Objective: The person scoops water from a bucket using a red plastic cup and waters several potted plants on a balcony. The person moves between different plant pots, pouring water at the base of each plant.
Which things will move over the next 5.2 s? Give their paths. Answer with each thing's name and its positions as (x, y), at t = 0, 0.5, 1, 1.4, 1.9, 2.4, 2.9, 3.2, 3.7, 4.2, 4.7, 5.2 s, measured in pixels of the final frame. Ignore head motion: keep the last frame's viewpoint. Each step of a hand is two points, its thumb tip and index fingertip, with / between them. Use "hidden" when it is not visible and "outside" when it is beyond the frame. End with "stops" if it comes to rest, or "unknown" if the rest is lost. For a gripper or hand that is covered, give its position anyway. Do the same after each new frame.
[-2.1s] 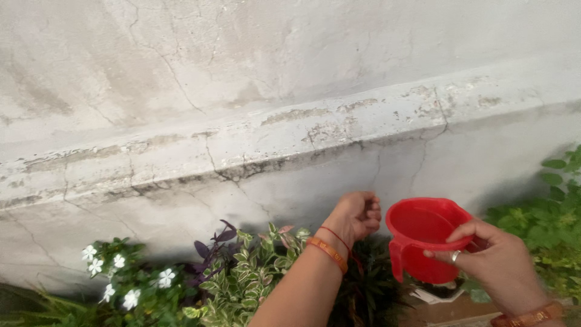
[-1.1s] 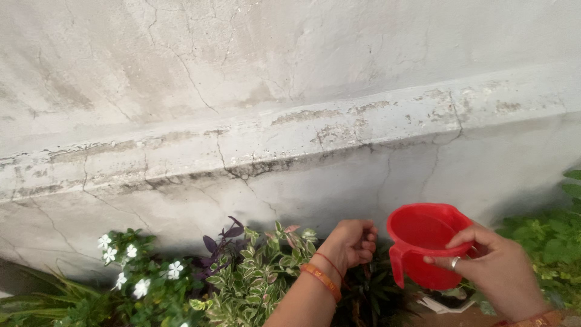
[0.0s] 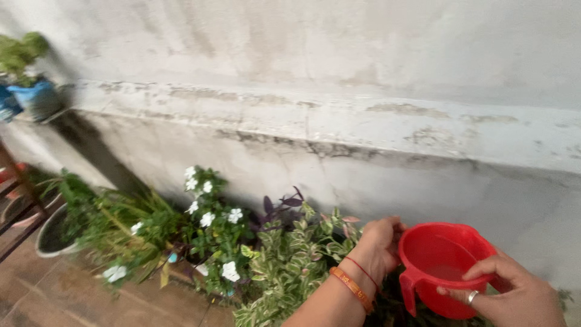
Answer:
red plastic mug: (447, 267) (332, 235) (206, 209) (138, 179) (125, 165) (135, 162) (152, 169) (159, 176) (161, 180) (156, 181) (141, 176) (127, 174)
left hand: (394, 217)/(403, 224) (301, 199)/(301, 204) (201, 189)/(199, 194) (166, 177)/(162, 178) (160, 170)/(159, 170) (167, 161)/(165, 162) (159, 151)/(156, 151) (161, 149)/(159, 148) (158, 157)/(166, 153) (152, 153)/(161, 158) (168, 171)/(168, 172) (168, 171)/(166, 173)
right hand: (461, 291)/(469, 278) (346, 256)/(350, 242) (212, 227)/(220, 213) (136, 193)/(148, 177) (123, 179)/(134, 165) (133, 172)/(146, 163) (153, 174)/(160, 173) (160, 182)/(168, 178) (162, 186)/(171, 180) (155, 188)/(166, 183) (137, 186)/(149, 178) (123, 185)/(134, 174)

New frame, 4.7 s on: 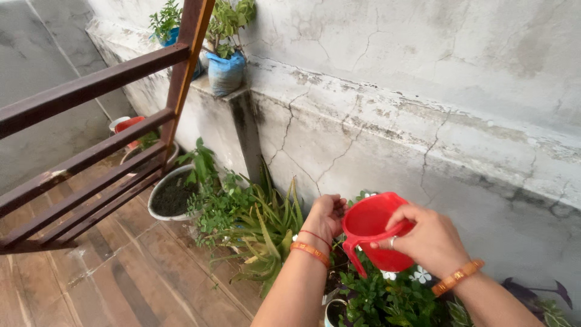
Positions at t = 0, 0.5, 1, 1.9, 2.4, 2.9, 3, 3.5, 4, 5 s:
red plastic mug: (379, 230) (364, 224) (357, 224) (377, 237) (388, 238) (412, 245) (418, 247) (431, 241) (428, 236) (421, 238)
left hand: (337, 196)/(341, 200) (335, 196)/(335, 200) (319, 190)/(320, 191) (351, 190)/(351, 185) (383, 245)/(377, 230) (410, 266)/(420, 259) (415, 270)/(426, 262) (427, 258)/(436, 250) (425, 258)/(435, 249) (418, 256)/(427, 244)
right hand: (373, 245)/(392, 238) (357, 239)/(375, 226) (359, 239)/(374, 229) (381, 245)/(394, 242) (409, 248)/(405, 224) (434, 249)/(416, 241) (433, 250)/(416, 242) (443, 249)/(430, 241) (447, 248)/(433, 240) (426, 238)/(411, 227)

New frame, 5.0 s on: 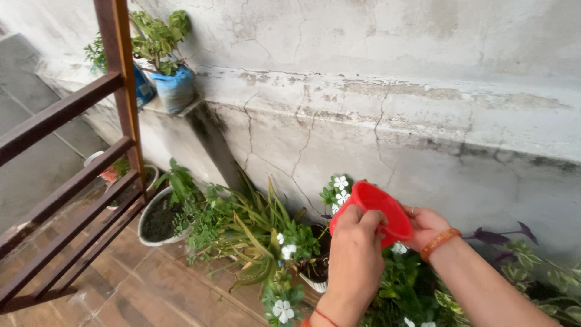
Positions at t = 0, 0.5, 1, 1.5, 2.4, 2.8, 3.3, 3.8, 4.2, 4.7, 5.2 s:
red plastic mug: (376, 214) (354, 229) (332, 233) (326, 236) (331, 238) (341, 229) (414, 218) (442, 243) (457, 246) stops
left hand: (376, 233)/(381, 219) (355, 251)/(361, 237) (336, 257)/(341, 242) (331, 259)/(335, 243) (329, 253)/(327, 241) (336, 240)/(331, 231) (372, 218)/(369, 210) (395, 214)/(419, 220) (407, 221)/(430, 226) stops
right hand: (402, 208)/(387, 200) (375, 222)/(360, 219) (354, 227)/(337, 224) (350, 228)/(334, 227) (354, 222)/(337, 222) (378, 234)/(356, 208) (397, 252)/(433, 190) (433, 288)/(465, 204) (448, 293)/(477, 208) (451, 292)/(483, 210) (451, 295)/(481, 210)

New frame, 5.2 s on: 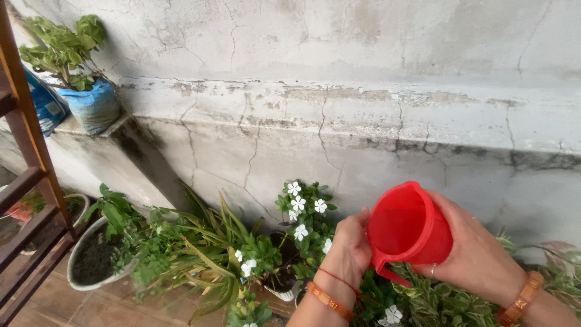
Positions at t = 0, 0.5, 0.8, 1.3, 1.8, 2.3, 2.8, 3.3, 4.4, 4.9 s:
red plastic mug: (409, 226) (416, 228) (424, 231) (453, 237) (494, 246) (519, 253) (524, 253) (520, 251) (516, 249) (513, 249)
left hand: (363, 209)/(380, 211) (371, 210)/(392, 210) (376, 212)/(395, 212) (399, 214)/(421, 213) (436, 220)/(450, 219) (455, 223)/(481, 223) (455, 223)/(481, 225) (449, 225)/(475, 225) (447, 222)/(473, 221) (446, 223)/(471, 221)
right hand: (405, 271)/(421, 190) (412, 272)/(427, 191) (420, 276)/(437, 195) (447, 282)/(466, 202) (482, 294)/(512, 210) (503, 300)/(532, 214) (512, 301)/(535, 211) (510, 301)/(527, 219) (507, 302)/(526, 214) (507, 303)/(521, 216)

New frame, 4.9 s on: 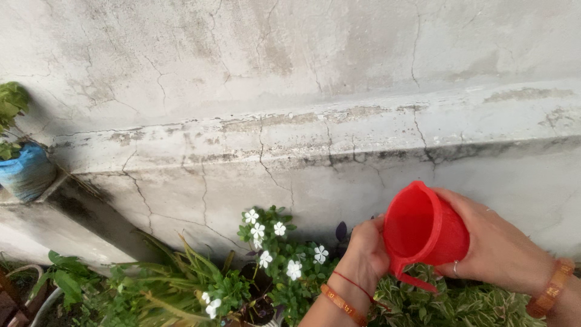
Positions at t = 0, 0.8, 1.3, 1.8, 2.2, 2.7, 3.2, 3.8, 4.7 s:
red plastic mug: (425, 227) (445, 222) (484, 214) (492, 216) (478, 220) (509, 217) (573, 224) outside outside
left hand: (382, 216)/(400, 210) (392, 211)/(403, 213) (414, 215)/(423, 221) (422, 216)/(430, 220) (428, 220)/(448, 219) (445, 218)/(458, 218) (475, 225)/(472, 228) (532, 213)/(542, 225) (517, 215)/(525, 227)
right hand: (427, 275)/(428, 197) (445, 268)/(452, 187) (479, 260)/(501, 179) (488, 261)/(508, 182) (483, 269)/(490, 191) (502, 263)/(535, 185) (556, 277)/outside outside outside

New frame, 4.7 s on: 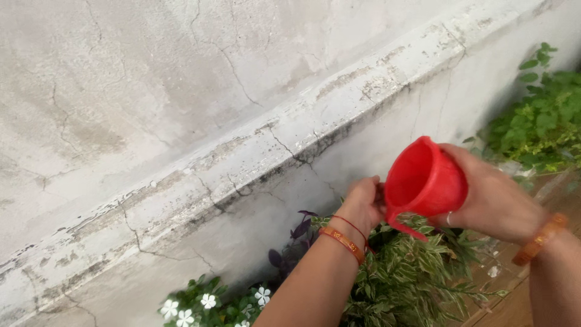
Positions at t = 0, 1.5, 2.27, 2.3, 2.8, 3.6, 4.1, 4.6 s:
red plastic mug: (424, 183) (507, 180) (433, 185) (428, 186) (396, 192) (397, 195) (390, 196) (384, 196)
left hand: (378, 176)/(386, 182) (432, 185)/(446, 184) (385, 181)/(396, 186) (383, 182)/(393, 186) (363, 203)/(375, 199) (362, 216)/(360, 218) (358, 216)/(355, 221) (352, 216)/(348, 223)
right hand: (430, 227)/(436, 149) (505, 229)/(538, 145) (447, 231)/(444, 153) (441, 232)/(437, 154) (410, 237)/(397, 156) (408, 244)/(393, 163) (401, 245)/(387, 165) (396, 246)/(380, 165)

